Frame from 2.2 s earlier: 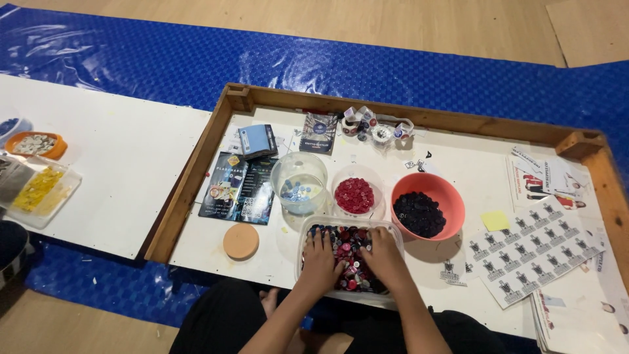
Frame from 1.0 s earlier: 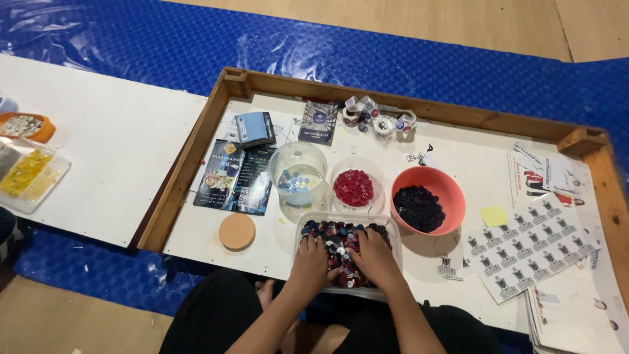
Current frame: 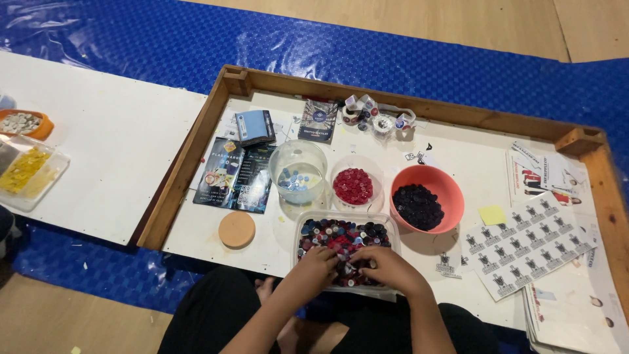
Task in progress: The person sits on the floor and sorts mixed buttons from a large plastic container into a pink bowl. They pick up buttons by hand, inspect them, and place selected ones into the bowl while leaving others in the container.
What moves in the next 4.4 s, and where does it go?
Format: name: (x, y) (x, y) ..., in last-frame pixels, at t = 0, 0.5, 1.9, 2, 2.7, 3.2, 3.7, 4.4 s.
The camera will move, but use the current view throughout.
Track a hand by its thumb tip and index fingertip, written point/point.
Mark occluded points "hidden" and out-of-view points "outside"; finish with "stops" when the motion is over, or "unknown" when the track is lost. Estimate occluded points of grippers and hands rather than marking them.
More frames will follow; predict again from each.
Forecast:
left hand: (335, 274)/(341, 258) (326, 269)/(340, 245) (325, 256)/(332, 240) (326, 256)/(331, 243) (341, 250)/(342, 240) (345, 252)/(351, 243) (347, 251)/(347, 240) (339, 248)/(344, 239)
right hand: (361, 272)/(349, 261) (360, 261)/(349, 250) (337, 255)/(340, 241) (334, 256)/(337, 243) (354, 246)/(352, 239) (353, 248)/(345, 242) (362, 248)/(344, 240) (358, 247)/(352, 238)

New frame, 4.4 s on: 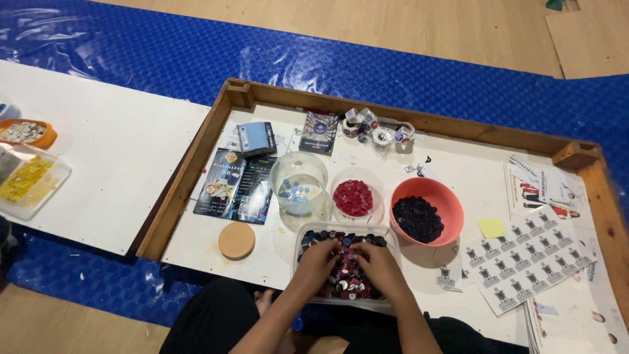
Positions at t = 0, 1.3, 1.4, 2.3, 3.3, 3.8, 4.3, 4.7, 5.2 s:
black button: hidden hidden hidden hidden hidden hidden hidden (337, 252) (367, 242)
left hand: (337, 257)/(342, 248) (322, 284)/(322, 264) (315, 273)/(323, 256) (332, 265)/(328, 253) (317, 279)/(321, 270) (327, 282)/(324, 277) (328, 262)/(328, 257) (322, 270)/(319, 258) (325, 272)/(322, 264)
right hand: (355, 256)/(350, 248) (353, 264)/(351, 250) (353, 257)/(352, 249) (340, 259)/(339, 251) (361, 251)/(358, 247) (357, 252)/(357, 245) (355, 250)/(355, 247) (334, 256)/(334, 251) (357, 244)/(359, 240)

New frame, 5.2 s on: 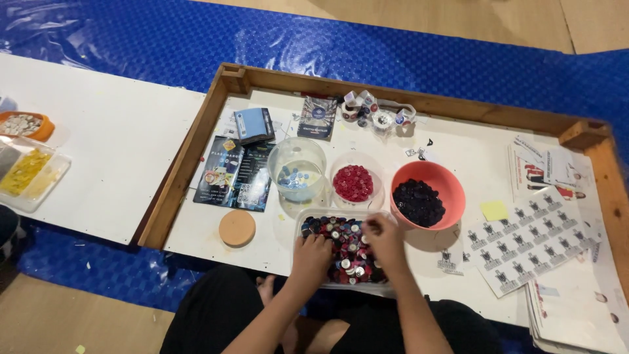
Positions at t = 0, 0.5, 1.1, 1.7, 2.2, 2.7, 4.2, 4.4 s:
black button: (371, 226) (386, 219) hidden hidden hidden hidden hidden hidden
left hand: (330, 256)/(327, 248) (335, 246)/(329, 249) (334, 242)/(333, 241) (355, 262)/(351, 248) (332, 249)/(335, 238) (338, 253)/(338, 246) (352, 252)/(352, 244) (353, 249)/(353, 244)
right hand: (361, 228)/(363, 224) (381, 224)/(380, 215) (391, 223)/(389, 219) (371, 245)/(365, 238) (359, 245)/(362, 243) (354, 250)/(352, 246) (375, 244)/(376, 242) (386, 231)/(389, 228)

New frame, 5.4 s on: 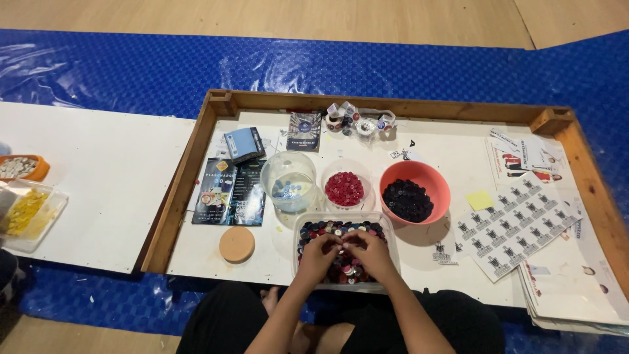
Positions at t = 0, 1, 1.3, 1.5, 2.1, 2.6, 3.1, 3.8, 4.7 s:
black button: (342, 243) (389, 214) hidden hidden hidden hidden hidden hidden hidden
black button: hidden hidden (338, 242) (342, 243) (405, 212) hidden hidden hidden hidden
black button: hidden hidden hidden hidden hidden hidden (334, 244) (340, 242) (404, 208)
left hand: (339, 247)/(342, 242) (344, 264)/(340, 258) (341, 244)/(342, 242) (343, 244)/(341, 243) (343, 259)/(342, 255) (344, 254)/(341, 253) (339, 250)/(337, 246) (337, 247)/(335, 243) (331, 255)/(330, 248)
right hand: (342, 246)/(341, 237) (393, 220)/(389, 218) (357, 238)/(356, 229) (342, 246)/(343, 239) (406, 217)/(400, 214) (386, 223)/(379, 221) (350, 239)/(348, 236) (343, 245)/(340, 237) (403, 214)/(402, 208)

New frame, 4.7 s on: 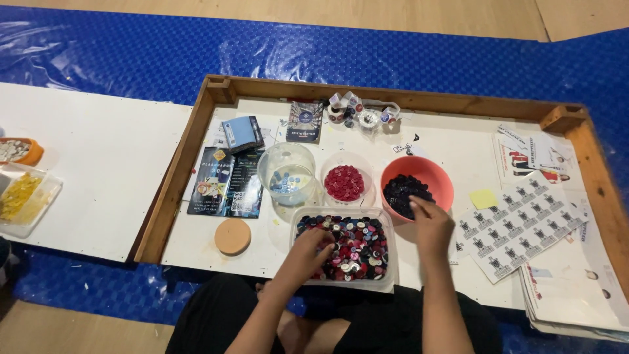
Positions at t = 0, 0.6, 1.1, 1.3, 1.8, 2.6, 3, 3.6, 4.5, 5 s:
black button: hidden hidden hidden hidden hidden hidden hidden (336, 235) (336, 234) (397, 201)
left hand: (334, 247)/(333, 239) (317, 260)/(320, 252) (314, 250)/(318, 247) (315, 248)/(320, 240) (324, 247)/(324, 238) (323, 239)/(330, 235) (324, 241)/(329, 237) (338, 243)/(335, 236) (336, 241)/(336, 233) (332, 240)/(328, 229)
right hand: (409, 207)/(408, 201) (341, 260)/(339, 247) (347, 250)/(346, 244) (335, 265)/(337, 257) (339, 247)/(336, 243) (329, 262)/(331, 256) (336, 250)/(334, 247) (343, 236)/(336, 236) (336, 237)/(333, 231) (399, 206)/(399, 198)

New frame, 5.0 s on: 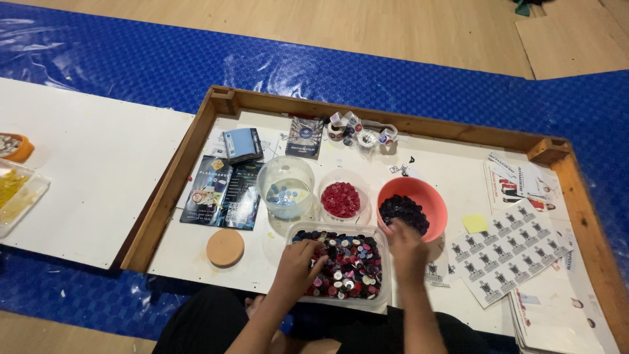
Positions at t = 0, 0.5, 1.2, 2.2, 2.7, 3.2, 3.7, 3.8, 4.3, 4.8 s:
black button: hidden hidden hidden hidden (317, 260) (320, 257) (321, 259) (331, 254) (420, 216) hidden
left hand: (327, 259)/(324, 247) (310, 262)/(311, 255) (288, 265)/(295, 256) (286, 280)/(297, 271) (320, 268)/(312, 262) (317, 260)/(320, 260) (318, 261)/(321, 263) (318, 260)/(319, 263) stops
right hand: (394, 228)/(395, 220) (408, 225)/(402, 220) (351, 260)/(338, 253) (305, 275)/(309, 272) (322, 262)/(318, 259) (329, 255)/(323, 251) (326, 259)/(323, 259) (332, 255)/(329, 253) (421, 222)/(420, 212) (418, 224)/(418, 212)

